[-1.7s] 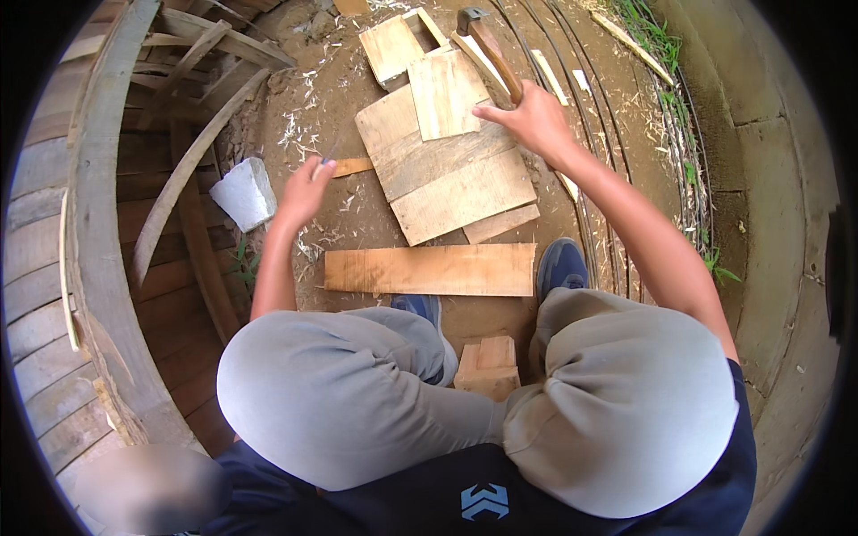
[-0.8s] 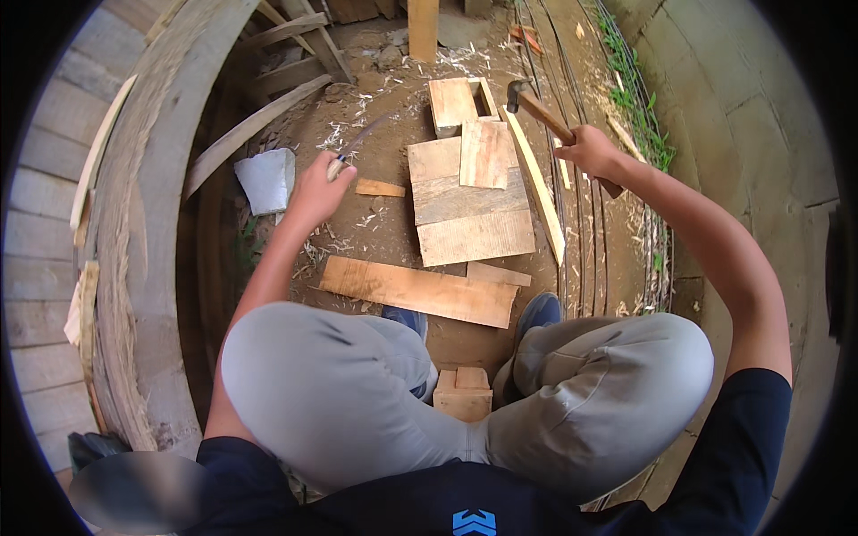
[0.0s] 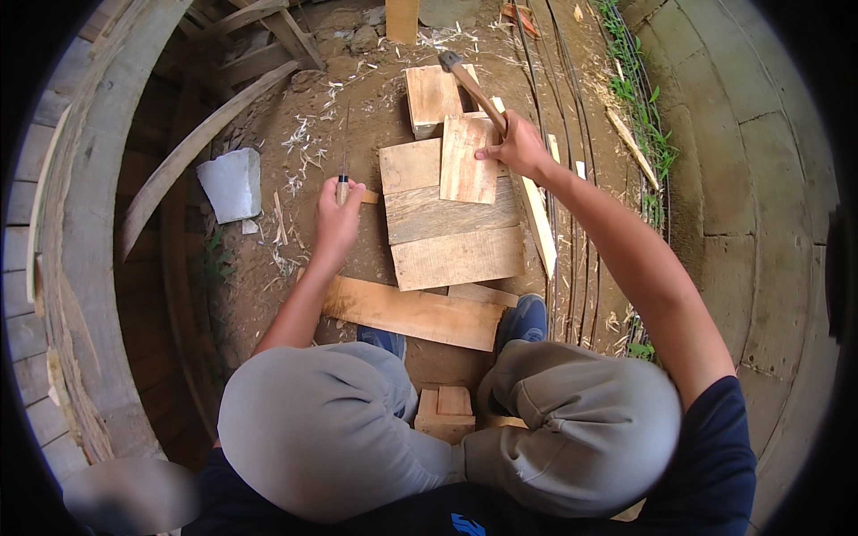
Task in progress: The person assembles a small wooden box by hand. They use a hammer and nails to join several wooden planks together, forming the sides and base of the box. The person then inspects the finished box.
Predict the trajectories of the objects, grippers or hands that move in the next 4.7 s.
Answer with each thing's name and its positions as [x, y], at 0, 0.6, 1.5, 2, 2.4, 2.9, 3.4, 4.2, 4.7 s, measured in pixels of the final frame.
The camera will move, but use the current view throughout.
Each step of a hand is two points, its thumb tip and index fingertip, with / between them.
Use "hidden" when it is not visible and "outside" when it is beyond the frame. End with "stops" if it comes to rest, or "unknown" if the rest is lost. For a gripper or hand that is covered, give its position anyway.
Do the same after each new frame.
claw hammer with wooden handle: [485, 103] [500, 118] [467, 158] [469, 153] [486, 156] [492, 135] [539, 208] [502, 196] [498, 193]
knife with curved blade: [345, 161] [287, 165] [348, 187] [380, 194] [379, 191] [410, 189] [437, 231] stops
small pale rectangular wooden plank: [469, 158] [470, 167] [451, 207] [445, 201] [443, 191] [435, 179] [430, 174] stops
left hand: [359, 187]/[353, 192] [313, 171]/[309, 176] [391, 210]/[364, 215] [413, 227]/[393, 226] [411, 221]/[390, 217] [415, 214]/[403, 221] [423, 253]/[420, 268] [412, 251]/[407, 266] [417, 253]/[411, 268]
right hand: [478, 156]/[500, 133] [474, 197]/[503, 171] [466, 216]/[492, 189] [470, 186]/[489, 181] [471, 190]/[492, 185] [475, 170]/[493, 161] [530, 232]/[538, 231] [515, 212]/[516, 229] [513, 211]/[513, 227]

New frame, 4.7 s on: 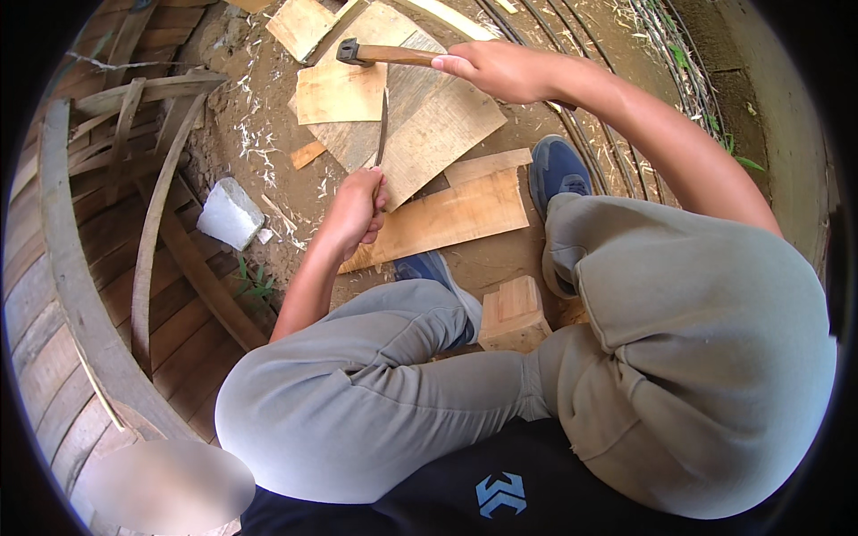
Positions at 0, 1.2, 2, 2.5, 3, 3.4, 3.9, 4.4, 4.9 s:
claw hammer with wooden handle: [409, 56] [448, 100] [439, 94] [416, 55] [415, 53] [415, 53] [416, 56] [446, 85] [431, 92]
knife with curved blade: [381, 141] [387, 134] [380, 128] [372, 146] [374, 128] stops
left hand: [379, 169]/[384, 186] [388, 167]/[388, 182] [374, 159]/[374, 175] [358, 178]/[357, 199] [365, 158]/[366, 177] [365, 155]/[367, 174] [372, 150]/[370, 171] [376, 155]/[374, 174] [368, 156]/[369, 178]
right hand: [432, 63]/[463, 78] [480, 114]/[501, 132] [472, 106]/[493, 126] [447, 63]/[474, 82] [444, 59]/[476, 82] [444, 60]/[473, 83] [442, 63]/[471, 81] [484, 101]/[500, 118] [470, 106]/[488, 126]

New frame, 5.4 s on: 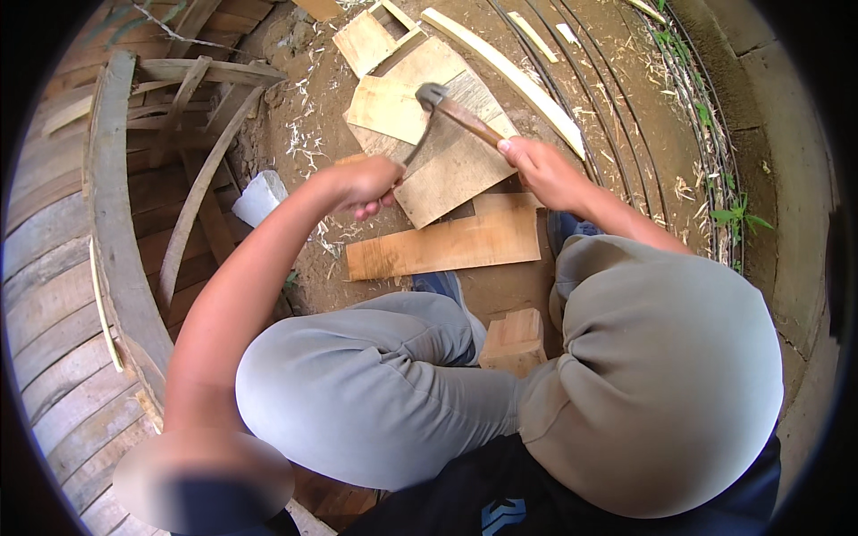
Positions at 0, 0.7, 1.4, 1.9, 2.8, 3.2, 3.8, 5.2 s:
claw hammer with wooden handle: [473, 125] [442, 107] [441, 108] [464, 148] [449, 179] [449, 179] [449, 179] [471, 122]
knife with curved blade: [417, 145] [404, 184] [411, 172] [414, 170] [330, 163] [328, 169] [323, 133] [339, 164]
small pale rectangular wooden plank: [389, 109] [389, 109] [389, 109] [389, 109] [389, 109] [378, 108] [424, 118] [412, 141]
left hand: [401, 176]/[392, 191] [390, 208]/[385, 227] [409, 192]/[409, 210] [410, 191]/[410, 207] [354, 180]/[346, 189] [358, 181]/[350, 191] [370, 129]/[352, 145] [382, 165]/[368, 176]
right hand: [500, 143]/[511, 163] [474, 121]/[494, 132] [470, 119]/[492, 132] [499, 160]/[517, 171] [475, 150]/[483, 118] [405, 139]/[400, 73] [444, 76]/[428, 102] [522, 156]/[538, 152]

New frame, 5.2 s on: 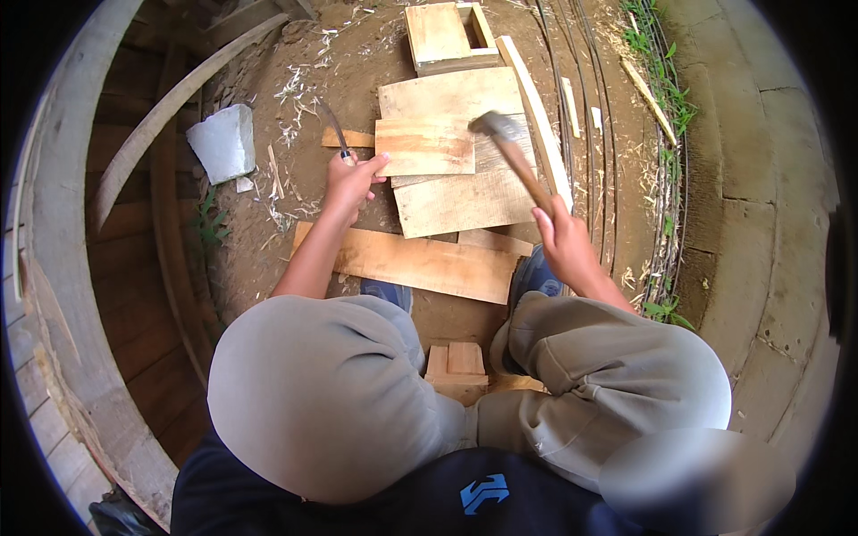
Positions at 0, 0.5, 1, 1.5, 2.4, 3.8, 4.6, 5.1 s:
claw hammer with wooden handle: [520, 166] [530, 169] [529, 141] [521, 133] [497, 137] [509, 155] stops
knife with curved blade: [339, 134] [340, 133] [343, 132] [343, 131] [286, 118] hidden hidden outside
small pale rectangular wooden plank: [425, 146] [422, 143] [422, 142] [422, 142] [382, 122] outside outside outside
left hand: [384, 156]/[361, 161] [386, 157]/[366, 159] [387, 157]/[362, 155] [387, 159]/[364, 157] [337, 142]/[314, 138] outside outside outside
right hand: [535, 210]/[546, 212] [534, 212]/[545, 216] [536, 188]/[549, 192] [528, 177]/[542, 184] [525, 175]/[535, 146] unknown

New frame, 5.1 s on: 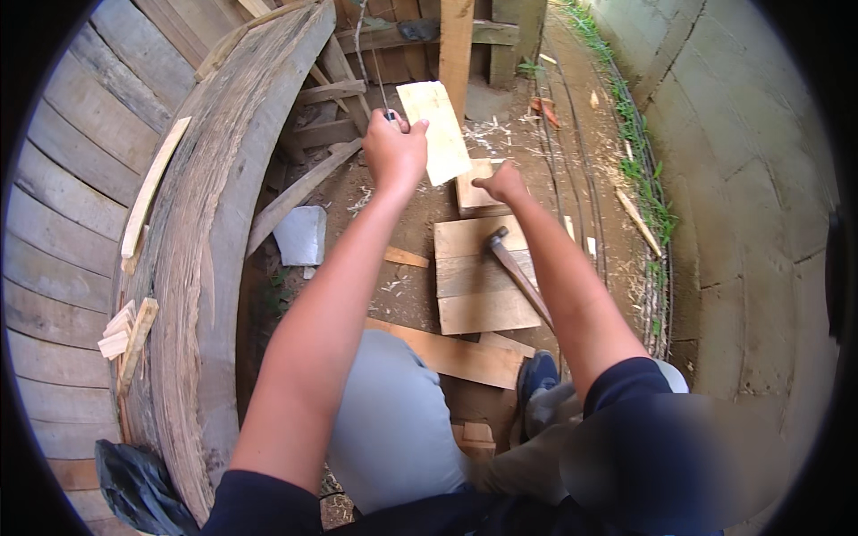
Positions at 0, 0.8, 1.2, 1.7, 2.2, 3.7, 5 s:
claw hammer with wooden handle: [516, 273] [516, 273] [516, 273] [509, 263] [512, 243] [515, 249] [542, 231]
knife with curved blade: [385, 99] [326, 82] [359, 89] [357, 98] [374, 99] [377, 101] [397, 123]
small pale rectangular wooden plank: [434, 131] [395, 91] [429, 122] [416, 140] [427, 144] [429, 144] [425, 171]
small partly open wooden box: [480, 189] [466, 185] [471, 299] [480, 296] [480, 296] [479, 297] [479, 305]
left hand: [421, 127]/[396, 129] [378, 90]/[351, 99] [409, 108]/[382, 114] [404, 127]/[380, 131] [414, 128]/[389, 130] [418, 128]/[392, 131] [407, 148]/[394, 139]
right hand: [470, 186]/[501, 171] [456, 228]/[476, 159] [466, 343]/[463, 284] [540, 299]/[548, 274] [538, 266]/[538, 249] [486, 287]/[489, 279] [555, 275]/[561, 273]

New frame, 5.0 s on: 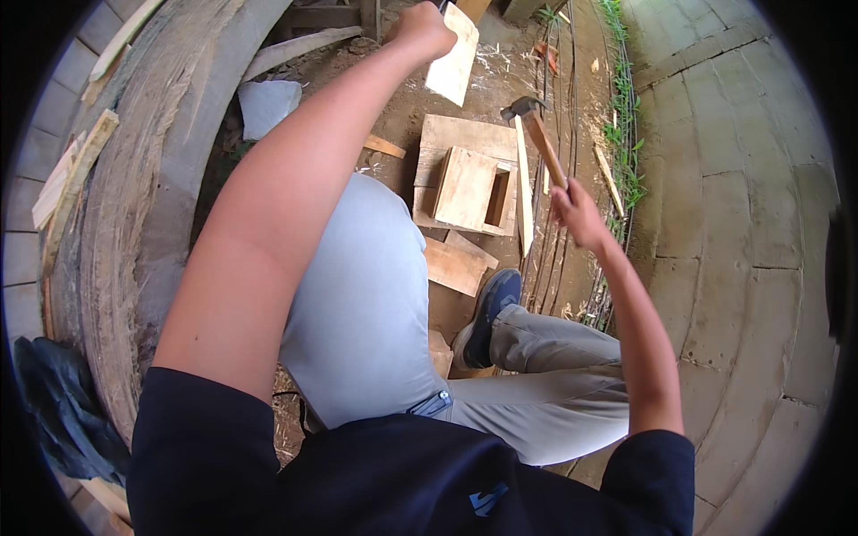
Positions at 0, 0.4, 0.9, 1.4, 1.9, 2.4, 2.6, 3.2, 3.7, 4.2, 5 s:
claw hammer with wooden handle: [546, 150] [504, 184] [509, 185] [509, 179] [501, 182] [540, 140] [525, 150] [522, 162] stops
knife with curved blade: [442, 7] hidden hidden hidden hidden hidden hidden hidden hidden [517, 106] [506, 98]
small pale rectangular wooden plank: [453, 58] [467, 52] [472, 60] [472, 65] [467, 63] [463, 62] [471, 73] [468, 71] [487, 73] [548, 165] [515, 189]
left hand: [445, 31]/[432, 21] [450, 18]/[438, 9] [458, 15]/[447, 8] [461, 16]/[448, 9] [457, 13]/[442, 2] [459, 4]/outside [478, 17]/[453, 4] [475, 12]/[456, 7] [485, 36]/[477, 32] [530, 136]/[509, 128] [481, 132]/[465, 125]
right hand: [551, 192]/[554, 194] [511, 218]/[521, 226] [517, 217]/[527, 224] [511, 221]/[520, 228] [502, 221]/[513, 226] [540, 167]/[547, 175] [542, 165]/[546, 159] [525, 205]/[547, 207] [509, 202]/[516, 200] [553, 183]/[557, 173] [526, 199]/[529, 190]

